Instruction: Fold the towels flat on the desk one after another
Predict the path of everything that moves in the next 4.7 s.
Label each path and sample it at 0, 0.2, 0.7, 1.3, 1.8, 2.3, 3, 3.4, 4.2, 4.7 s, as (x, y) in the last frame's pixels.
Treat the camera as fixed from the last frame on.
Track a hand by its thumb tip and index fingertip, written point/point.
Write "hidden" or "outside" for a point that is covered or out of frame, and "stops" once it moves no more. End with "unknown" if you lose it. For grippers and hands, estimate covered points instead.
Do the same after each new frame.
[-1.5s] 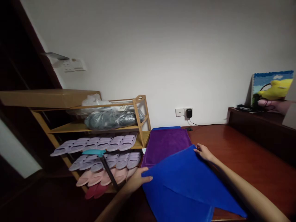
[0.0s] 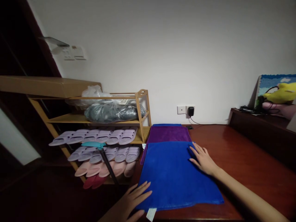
blue towel with white tag: (176, 174) (174, 171) (175, 171) (181, 170) (200, 172) (206, 172) (204, 174) stops
left hand: (142, 210)/(152, 192) (134, 207)/(141, 199) (135, 193)/(139, 189) (153, 197)/(158, 177) (151, 197)/(157, 177) (149, 181)/(153, 168) (152, 155)/(155, 155) (151, 143)/(150, 144) (162, 153)/(162, 144) (204, 152)/(201, 144)
right hand: (190, 160)/(188, 149) (172, 192)/(172, 186) (143, 196)/(144, 191) (229, 163)/(233, 166) unknown

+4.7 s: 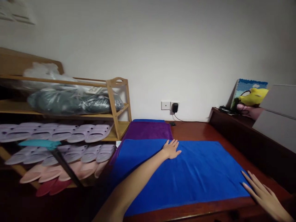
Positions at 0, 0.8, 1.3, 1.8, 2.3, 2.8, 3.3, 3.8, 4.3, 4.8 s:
blue towel with white tag: (180, 171) (180, 173) (182, 169) (182, 170) (182, 171) (179, 171) (203, 149) (204, 148) (191, 163) (168, 221)
left hand: (183, 151)/(181, 142) (182, 152)/(181, 144) (176, 141)/(175, 137) (177, 138)/(176, 137) (179, 133)/(178, 133) (176, 121)/(173, 122) (167, 110)/(166, 110) (160, 103)/(158, 105) (129, 110)/(122, 109) (77, 140)/(57, 131)
right hand: (249, 194)/(239, 181) (217, 152)/(217, 147) (200, 201)/(194, 189) (182, 215)/(182, 195) outside/(185, 213) (221, 195)/(223, 187) (256, 139)/(261, 131) (277, 125)/(279, 116) unknown

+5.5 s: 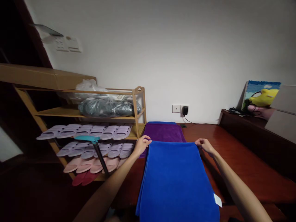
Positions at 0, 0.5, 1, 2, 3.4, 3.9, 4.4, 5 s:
blue towel with white tag: (177, 179) (174, 171) (176, 172) (175, 169) (173, 169) (173, 167) (172, 169) (172, 164)
left hand: (153, 141)/(150, 140) (153, 136)/(153, 135) (167, 147)/(167, 140) (144, 193)/(148, 186) (145, 201)/(147, 203) (140, 198)/(143, 198) (145, 175)/(142, 184) (155, 137)/(153, 139)
right hand: (194, 143)/(196, 144) (189, 138)/(189, 138) unknown

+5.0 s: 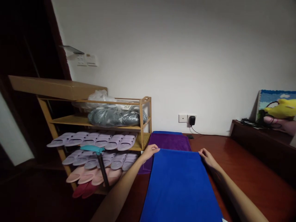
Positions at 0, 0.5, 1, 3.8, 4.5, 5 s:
blue towel with white tag: (179, 185) (178, 186) (177, 191) (171, 156) (169, 156) (168, 156)
left hand: (161, 150)/(158, 152) (157, 149)/(155, 149) (151, 151)/(150, 151) unknown
right hand: (198, 152)/(201, 156) (201, 152)/(200, 155) (203, 154)/(202, 156) (184, 133)/(185, 130) (175, 141)/(177, 138) (173, 148)/(176, 143)

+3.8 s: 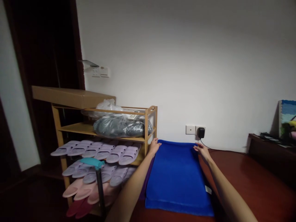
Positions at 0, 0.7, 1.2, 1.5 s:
right hand: (194, 146)/(195, 143) (183, 155)/(185, 151) (181, 165)/(184, 157) (182, 164)/(186, 157)

